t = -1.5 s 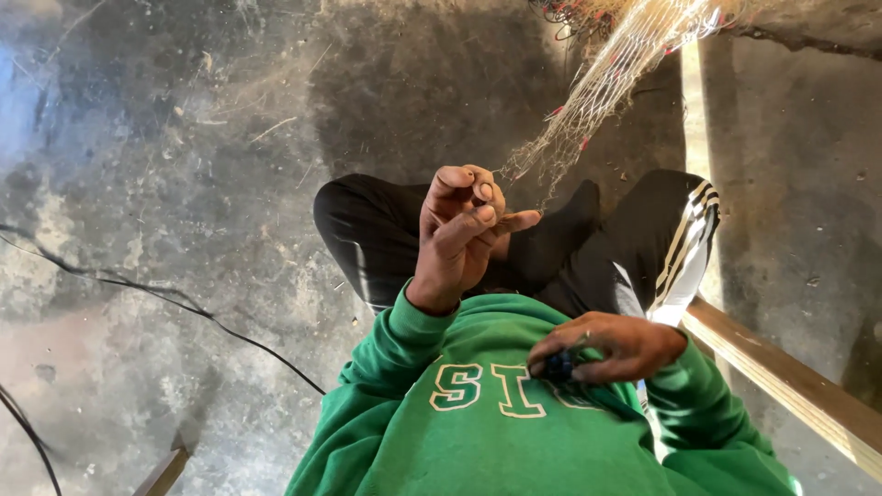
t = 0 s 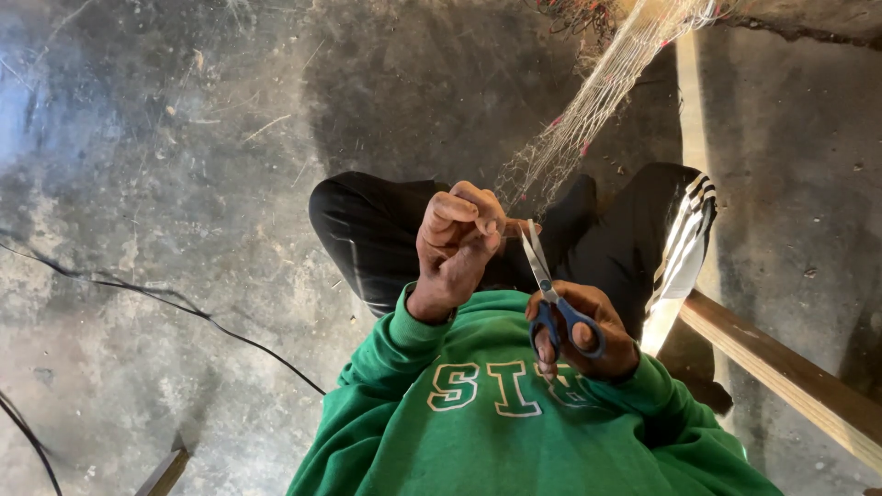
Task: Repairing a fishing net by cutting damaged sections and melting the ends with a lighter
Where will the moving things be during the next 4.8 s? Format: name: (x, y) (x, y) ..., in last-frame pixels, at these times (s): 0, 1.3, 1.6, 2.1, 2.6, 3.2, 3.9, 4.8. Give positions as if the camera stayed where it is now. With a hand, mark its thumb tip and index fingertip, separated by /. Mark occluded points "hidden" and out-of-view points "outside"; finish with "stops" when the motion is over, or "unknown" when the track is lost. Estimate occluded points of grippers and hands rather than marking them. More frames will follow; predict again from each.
blue-handled scissors: (549, 292) (625, 264) (622, 215) (609, 203) (633, 220) (629, 227) (634, 224) (567, 290)
pale yellow fishing net: (606, 85) (630, 90) (632, 90) (625, 86) (632, 91) (640, 90) (643, 87) (621, 79)
left hand: (495, 229)/(468, 232) (532, 220)/(527, 186) (516, 217)/(499, 198) (504, 209)/(490, 202) (489, 206)/(474, 210) (542, 224)/(504, 181) (541, 219)/(512, 184) (529, 211)/(496, 191)
right hand: (575, 333)/(533, 318) (599, 270)/(591, 296) (594, 223)/(567, 222) (599, 207)/(562, 198) (582, 233)/(588, 238) (567, 241)/(574, 238) (568, 228)/(581, 231) (555, 334)/(542, 293)

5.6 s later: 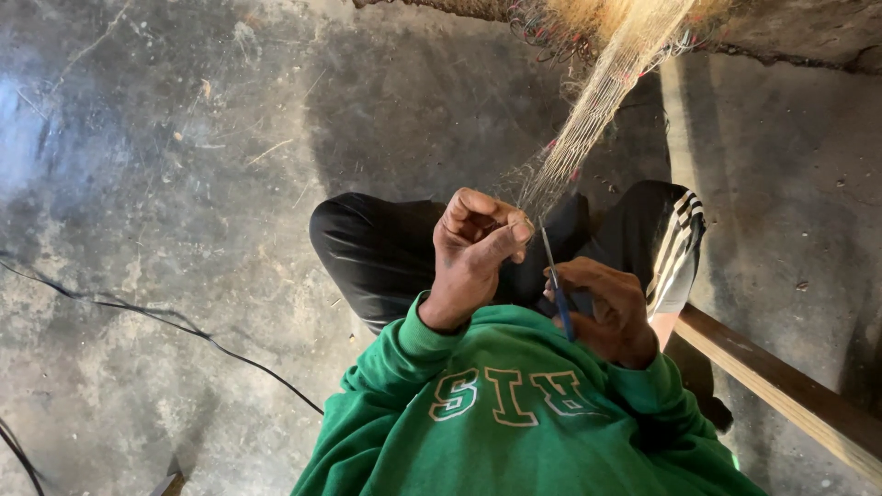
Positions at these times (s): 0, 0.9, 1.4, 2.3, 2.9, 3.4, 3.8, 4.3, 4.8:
blue-handled scissors: (555, 281) (553, 275) (554, 279) (552, 272) (579, 260) hidden hidden hidden hidden
pale yellow fishing net: (598, 105) (594, 105) (596, 103) (596, 101) (595, 96) (595, 94) (597, 96) (605, 90) (640, 94)
left hand: (525, 231)/(491, 213) (526, 232)/(489, 214) (525, 232)/(488, 214) (526, 234)/(490, 217) (500, 225)/(481, 211) (489, 200)/(479, 201) (492, 204)/(477, 206) (490, 204)/(480, 203) (508, 204)/(495, 206)
right hand: (547, 321)/(555, 278) (542, 301)/(547, 263) (545, 320)/(545, 282) (544, 307)/(544, 279) (580, 287)/(577, 259) (505, 251)/(504, 226) (496, 232)/(487, 229) (588, 199)/(547, 190) (620, 212)/(608, 218)

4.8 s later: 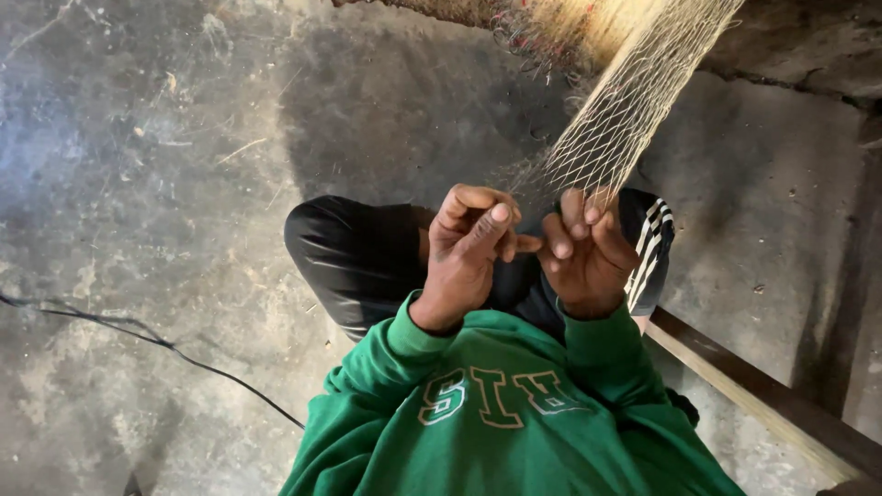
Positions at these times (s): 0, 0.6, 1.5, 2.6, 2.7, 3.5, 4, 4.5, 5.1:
pale yellow fishing net: (631, 102) (628, 114) (601, 117) (596, 115) (593, 114) (589, 115) (583, 122) (576, 111) (577, 109)
left hand: (500, 208)/(487, 210) (503, 215)/(491, 204) (494, 218)/(480, 207) (489, 237)/(474, 205) (481, 239)/(466, 204) (478, 236)/(460, 213) (466, 247)/(447, 210) (448, 244)/(431, 203) (448, 237)/(432, 199)
right hand: (608, 217)/(597, 224) (620, 224)/(608, 221) (551, 254)/(556, 244) (520, 260)/(519, 260) (520, 261)/(519, 264) (534, 262)/(530, 265) (520, 265)/(518, 272) (500, 240)/(495, 238) (485, 242)/(499, 242)

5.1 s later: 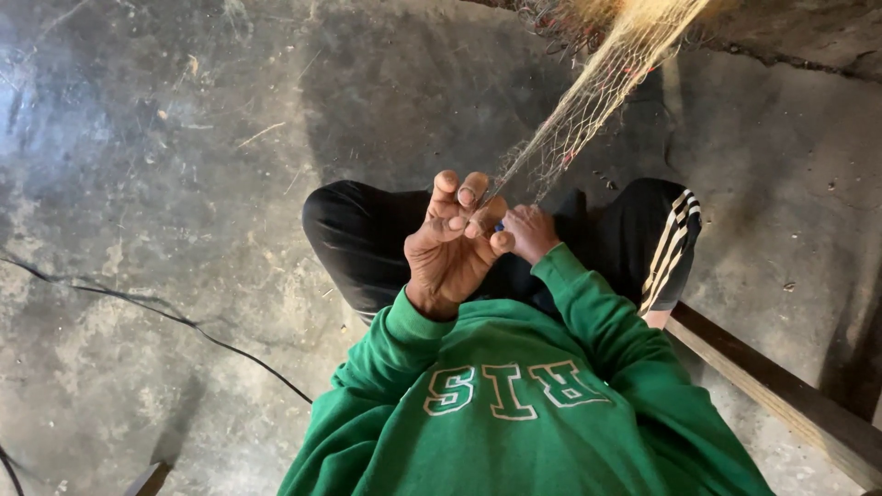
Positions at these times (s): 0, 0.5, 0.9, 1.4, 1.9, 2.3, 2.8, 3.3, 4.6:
blue-handled scissors: (500, 227) (524, 259) (570, 321) (554, 301) (545, 295) (544, 288) (544, 287) (545, 287) (561, 323)
right hand: (501, 231)/(515, 232) (527, 266)/(509, 242) (579, 367)/(538, 340) (591, 355)/(522, 325) (570, 341)/(518, 319) (567, 337)/(520, 314) (568, 336)/(522, 313) (566, 333)/(522, 311) (563, 376)/(541, 317)

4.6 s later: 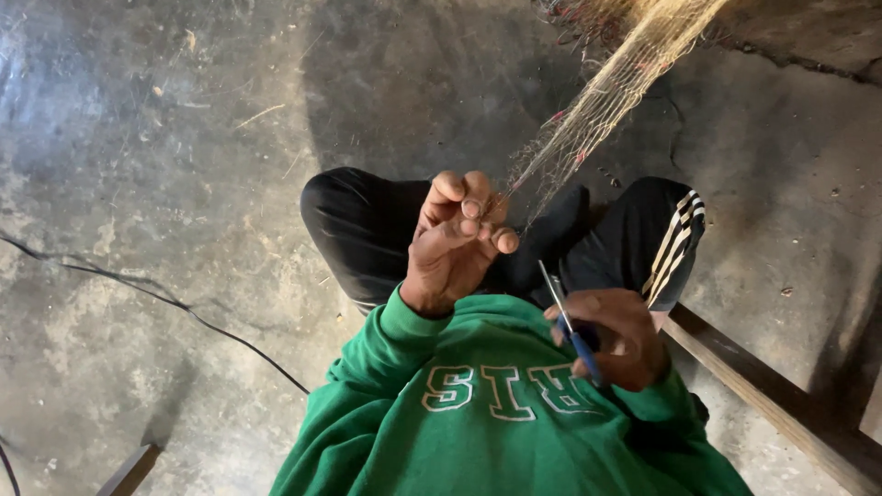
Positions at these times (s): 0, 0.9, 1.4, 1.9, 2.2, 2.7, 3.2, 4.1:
blue-handled scissors: (568, 325) (577, 288) (580, 287) (598, 283) (563, 237) hidden hidden hidden
pale yellow fishing net: (615, 91) (620, 97) (624, 97) (626, 92) (643, 59) outside (711, 25) (696, 74)
left hand: (474, 224)/(456, 195) (490, 242)/(474, 236) (492, 243)/(488, 250) (493, 231)/(477, 229) (506, 209)/(493, 180) (555, 196)/(570, 207) (568, 201)/(587, 219) (544, 193)/(569, 202)
right hand: (567, 379)/(547, 317) (598, 317)/(593, 269) (606, 307)/(591, 267) (607, 311)/(602, 271) (569, 263)/(569, 230) (514, 216)/(516, 196) (549, 223)/(534, 194) (711, 234)/(692, 235)

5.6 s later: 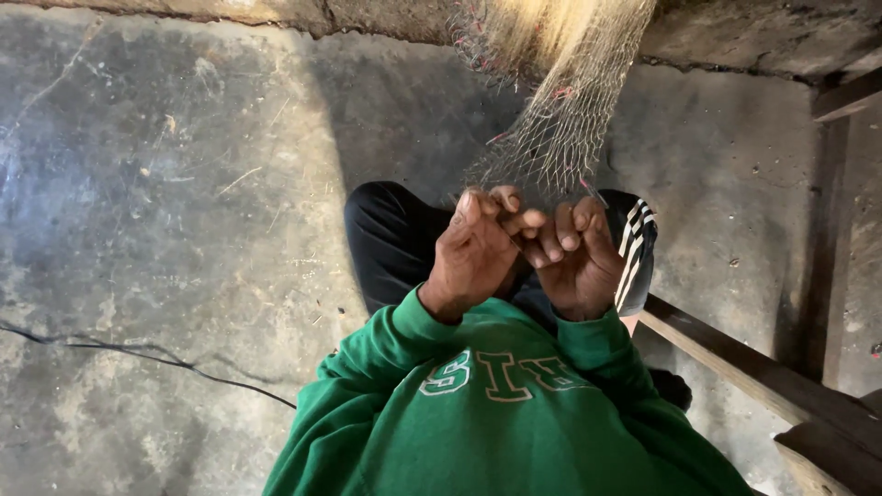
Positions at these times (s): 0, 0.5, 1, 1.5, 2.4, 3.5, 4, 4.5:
pale yellow fishing net: (579, 96) (574, 96) (586, 94) (579, 94) (565, 93) (534, 87) (536, 95) (545, 96)
left hand: (469, 201)/(492, 212) (498, 228)/(491, 211) (529, 235)/(507, 193) (519, 216)/(496, 198) (498, 207)/(465, 197) (463, 215)/(429, 197) (450, 214)/(425, 206) (477, 225)/(450, 207)
right hand: (598, 219)/(585, 229) (583, 223)/(569, 231) (574, 234)/(559, 238) (565, 239)/(549, 243) (556, 234)/(545, 241) (533, 195)/(529, 196) (472, 293)/(477, 295) (468, 291)/(471, 294)

